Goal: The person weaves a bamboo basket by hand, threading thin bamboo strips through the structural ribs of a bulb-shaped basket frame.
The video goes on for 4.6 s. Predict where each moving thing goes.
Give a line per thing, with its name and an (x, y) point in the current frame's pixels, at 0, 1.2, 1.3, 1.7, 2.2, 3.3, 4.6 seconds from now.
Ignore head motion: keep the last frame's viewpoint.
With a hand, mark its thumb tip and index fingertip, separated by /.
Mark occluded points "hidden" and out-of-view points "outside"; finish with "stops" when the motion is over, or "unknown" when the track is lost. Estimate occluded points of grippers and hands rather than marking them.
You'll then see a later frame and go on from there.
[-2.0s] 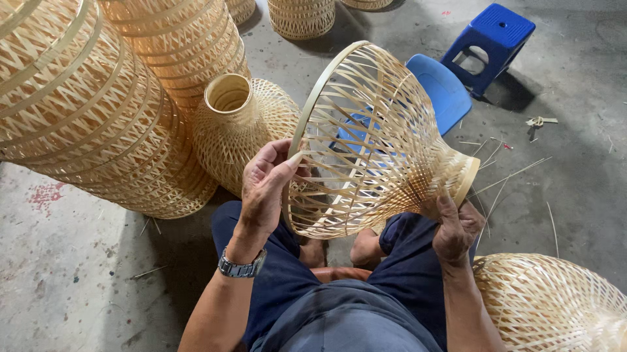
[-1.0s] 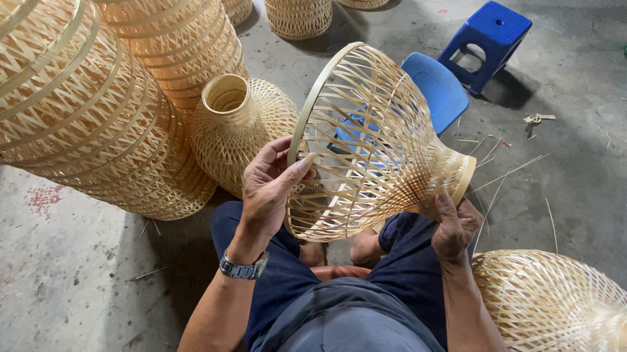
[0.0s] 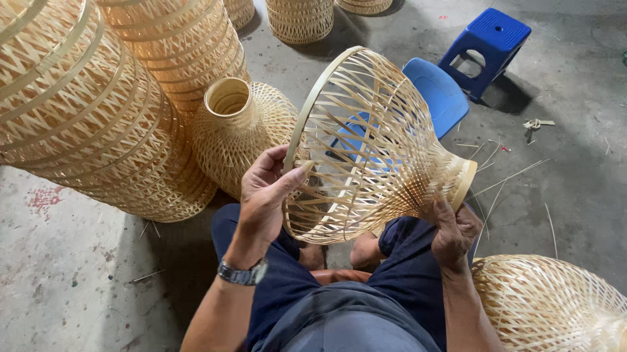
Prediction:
bulb-shaped open-weave bamboo basket: (369, 151) (361, 158) (362, 158) (362, 155) (358, 159) (362, 153) (356, 168)
left hand: (299, 167)/(295, 147) (297, 163)/(298, 145) (299, 164)/(300, 143) (292, 158)/(298, 153) (295, 159)/(296, 152) (292, 166)/(302, 157) (288, 170)/(293, 161)
right hand: (441, 198)/(434, 192) (434, 202)/(427, 196) (434, 199)/(427, 193) (436, 185)/(431, 178) (428, 190)/(423, 188) (431, 195)/(427, 189) (426, 192)/(422, 184)

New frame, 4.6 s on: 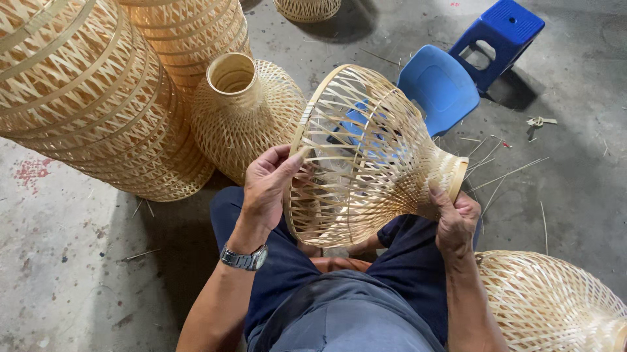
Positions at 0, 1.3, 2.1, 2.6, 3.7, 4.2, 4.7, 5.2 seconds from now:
bulb-shaped open-weave bamboo basket: (366, 159) (370, 154) (378, 144) (383, 141) (391, 121) stops
left hand: (296, 157)/(302, 147) (297, 163)/(301, 148) (299, 162)/(300, 152) (301, 144)/(306, 129) (306, 143)/(317, 130) (298, 148)/(309, 139) (304, 143)/(314, 131) (309, 140)/(311, 125)
right hand: (435, 188)/(431, 179) (438, 193)/(432, 186) (442, 188)/(437, 183) (447, 181)/(443, 172) (450, 179)/(446, 172) (443, 181)/(438, 173) (448, 181)/(446, 173) (445, 179)/(444, 170)

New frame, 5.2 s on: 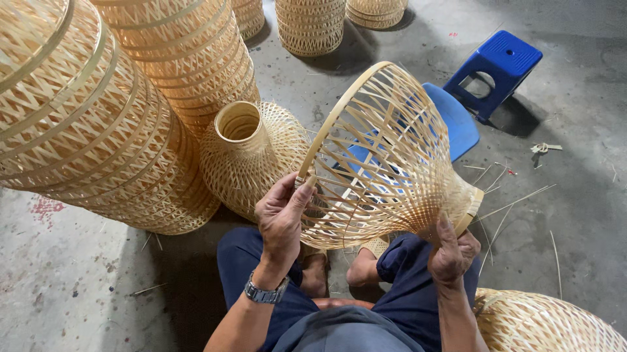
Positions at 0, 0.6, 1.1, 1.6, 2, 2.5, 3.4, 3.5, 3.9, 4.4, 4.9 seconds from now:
bulb-shaped open-weave bamboo basket: (384, 162) (390, 154) (385, 161) (386, 160) (383, 162) (378, 172) (378, 180) (376, 179) (378, 177) (374, 169) (375, 161)
left hand: (306, 187)/(308, 171) (305, 183)/(309, 166) (301, 186)/(307, 170) (305, 179)/(313, 170) (303, 180)/(310, 167) (315, 181)/(307, 152) (320, 207)/(331, 191) (319, 207)/(329, 193) (317, 209)/(326, 197) (334, 215)/(345, 198) (330, 204)/(333, 197)
right hand: (444, 218)/(443, 208) (447, 209)/(445, 198) (441, 214)/(440, 202) (441, 214)/(441, 203) (439, 216)/(438, 203) (449, 207)/(445, 198) (456, 198)/(453, 199) (453, 197)/(448, 198) (453, 197)/(446, 194) (450, 194)/(443, 187) (449, 193)/(444, 188)

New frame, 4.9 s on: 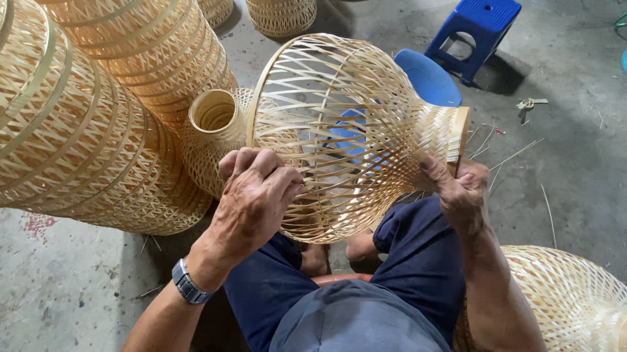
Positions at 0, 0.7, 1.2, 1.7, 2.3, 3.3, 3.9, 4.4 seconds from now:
bulb-shaped open-weave bamboo basket: (345, 137) (351, 135) (347, 165) (345, 159) (347, 153) (350, 142) (346, 145) (352, 142)
left hand: (300, 187)/(301, 179) (290, 186)/(291, 169) (253, 186)/(270, 169) (257, 195)/(271, 174) (273, 201)/(269, 179) (262, 186)/(269, 167) (270, 187)/(272, 173) (266, 185)/(276, 171)
right hand: (427, 160)/(423, 156) (432, 162)/(429, 155) (435, 175)/(431, 172) (432, 183)/(428, 175) (430, 188)/(426, 188) (431, 176)/(428, 163) (424, 179)/(421, 166) (432, 177)/(428, 164)

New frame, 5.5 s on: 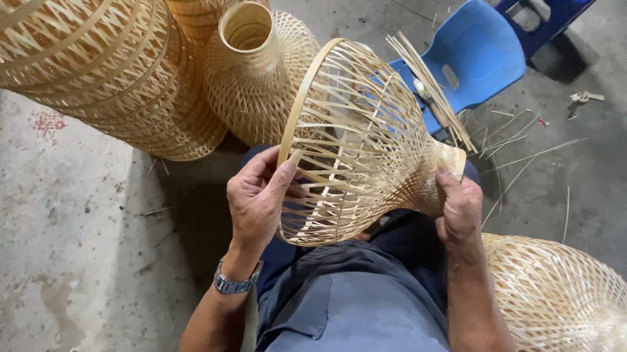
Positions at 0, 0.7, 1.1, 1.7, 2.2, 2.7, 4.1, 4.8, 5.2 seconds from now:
bulb-shaped open-weave bamboo basket: (359, 149) (366, 155) (366, 154) (368, 154) (351, 149) (336, 151) (338, 151) (343, 151) (358, 133)
left hand: (288, 166)/(292, 150) (295, 178)/(298, 159) (299, 183)/(303, 166) (307, 196)/(304, 165) (284, 188)/(278, 160) (263, 184)/(258, 158) (270, 184)/(266, 158) (245, 179)/(259, 151) (259, 183)/(267, 146)
right hand: (443, 171)/(434, 160) (349, 209)/(358, 198) (334, 215)/(338, 200) (329, 214)/(334, 202) (389, 198)/(401, 185) (364, 204)/(371, 193) (345, 201)/(343, 191) (439, 160)/(431, 155) (455, 169)/(453, 153)

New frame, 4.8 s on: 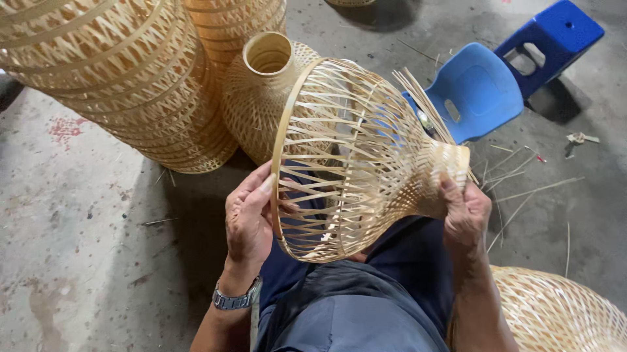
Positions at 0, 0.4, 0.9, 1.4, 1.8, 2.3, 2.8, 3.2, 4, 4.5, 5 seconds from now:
bulb-shaped open-weave bamboo basket: (358, 162) (373, 146) (377, 159) (384, 148) (389, 145) (390, 153) (383, 149) (385, 154) (382, 161) stops
left hand: (266, 182)/(280, 157) (279, 186)/(288, 152) (295, 165)/(304, 144) (302, 160)/(306, 135) (319, 165)/(316, 138) (314, 170)/(316, 138) (314, 170)/(311, 141) (306, 171)/(318, 154) (323, 172)/(301, 140) (345, 189)/(345, 164) (343, 196)/(351, 176)
right hand: (446, 178)/(437, 173) (462, 186)/(459, 172) (454, 182)/(449, 174) (462, 179)/(455, 173) (470, 179)/(466, 167) (470, 181)/(464, 172) (464, 181)/(458, 174) (465, 185)/(460, 175) (455, 170)/(446, 164) (451, 169)/(443, 165) (450, 169)/(445, 169)

